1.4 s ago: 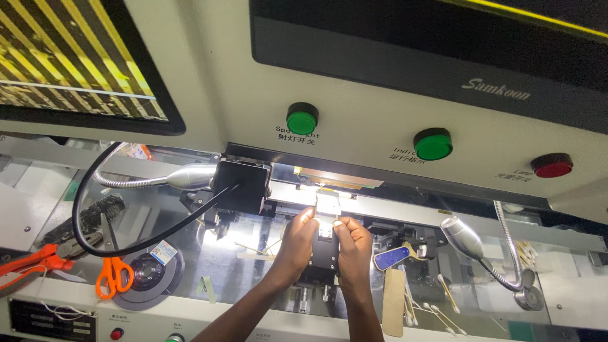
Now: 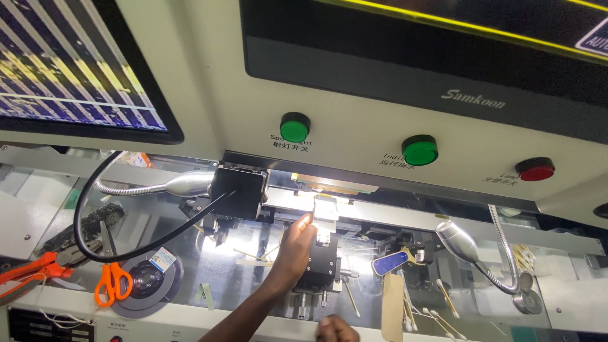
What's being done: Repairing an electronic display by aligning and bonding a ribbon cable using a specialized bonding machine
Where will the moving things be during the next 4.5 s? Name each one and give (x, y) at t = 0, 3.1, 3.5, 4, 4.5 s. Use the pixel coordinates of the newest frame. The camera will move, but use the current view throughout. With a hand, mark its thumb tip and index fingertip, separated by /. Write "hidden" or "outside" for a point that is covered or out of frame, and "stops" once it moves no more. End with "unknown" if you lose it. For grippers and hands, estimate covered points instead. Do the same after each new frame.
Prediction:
left hand: (312, 226)/(306, 232) outside outside stops
right hand: (326, 318)/(319, 335) (387, 188)/(386, 198) (391, 186)/(390, 196) (387, 182)/(386, 197) (390, 178)/(385, 191)

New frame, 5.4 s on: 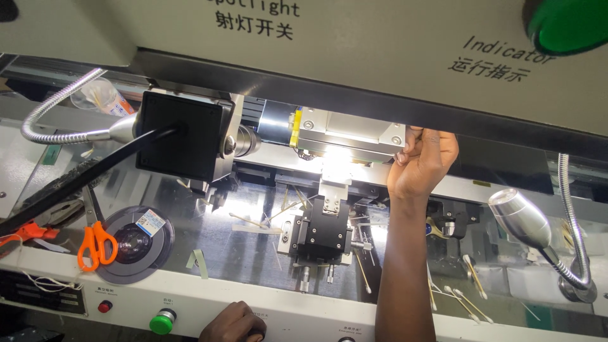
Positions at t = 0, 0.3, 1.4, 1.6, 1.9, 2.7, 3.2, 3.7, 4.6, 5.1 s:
left hand: (261, 327)/(259, 335) (258, 327)/(260, 332) (262, 328)/(259, 334) (261, 329)/(258, 334) (262, 326)/(260, 335) (263, 330)/(262, 331) (260, 328)/(260, 327) (269, 315)/(267, 314) (332, 277)/(338, 281) (334, 276)/(329, 278)
right hand: (426, 127)/(411, 132) (430, 127)/(413, 130) (427, 126)/(412, 131) (427, 126)/(411, 131) (427, 125)/(411, 133) (421, 128)/(410, 156) (419, 126)/(412, 151) (424, 120)/(411, 126) stops

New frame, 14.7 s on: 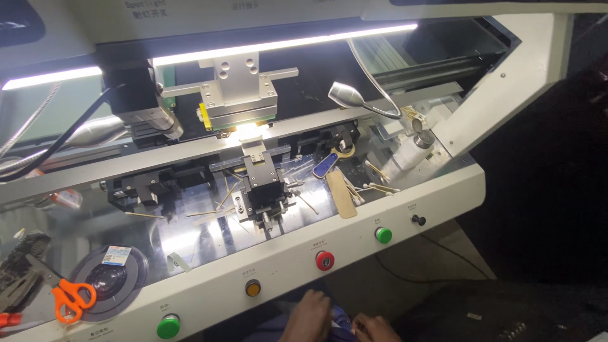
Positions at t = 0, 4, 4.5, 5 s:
right hand: (355, 331)/(355, 331) (406, 224)/(356, 217) (410, 225)/(357, 217) (409, 229)/(352, 220)

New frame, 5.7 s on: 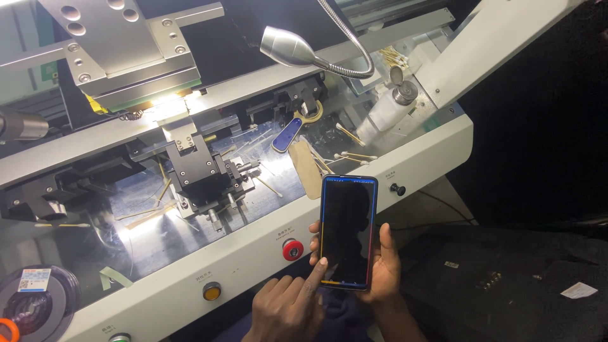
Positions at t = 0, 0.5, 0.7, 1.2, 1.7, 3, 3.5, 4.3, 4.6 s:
black smartphone: (348, 232) (345, 230) (344, 227) (341, 221) (342, 221) (347, 221) stops
left hand: (315, 286)/(323, 260) (213, 271)/(217, 247) (177, 265)/(184, 242) (169, 259)/(178, 241) stops
right hand: (387, 224)/(322, 219) (377, 222)/(323, 212) (376, 218)/(321, 210) (371, 213)/(318, 202) (374, 213)/(322, 199) (377, 214)/(326, 196) (378, 213)/(327, 197) (386, 213)/(330, 195) (386, 213)/(331, 194)

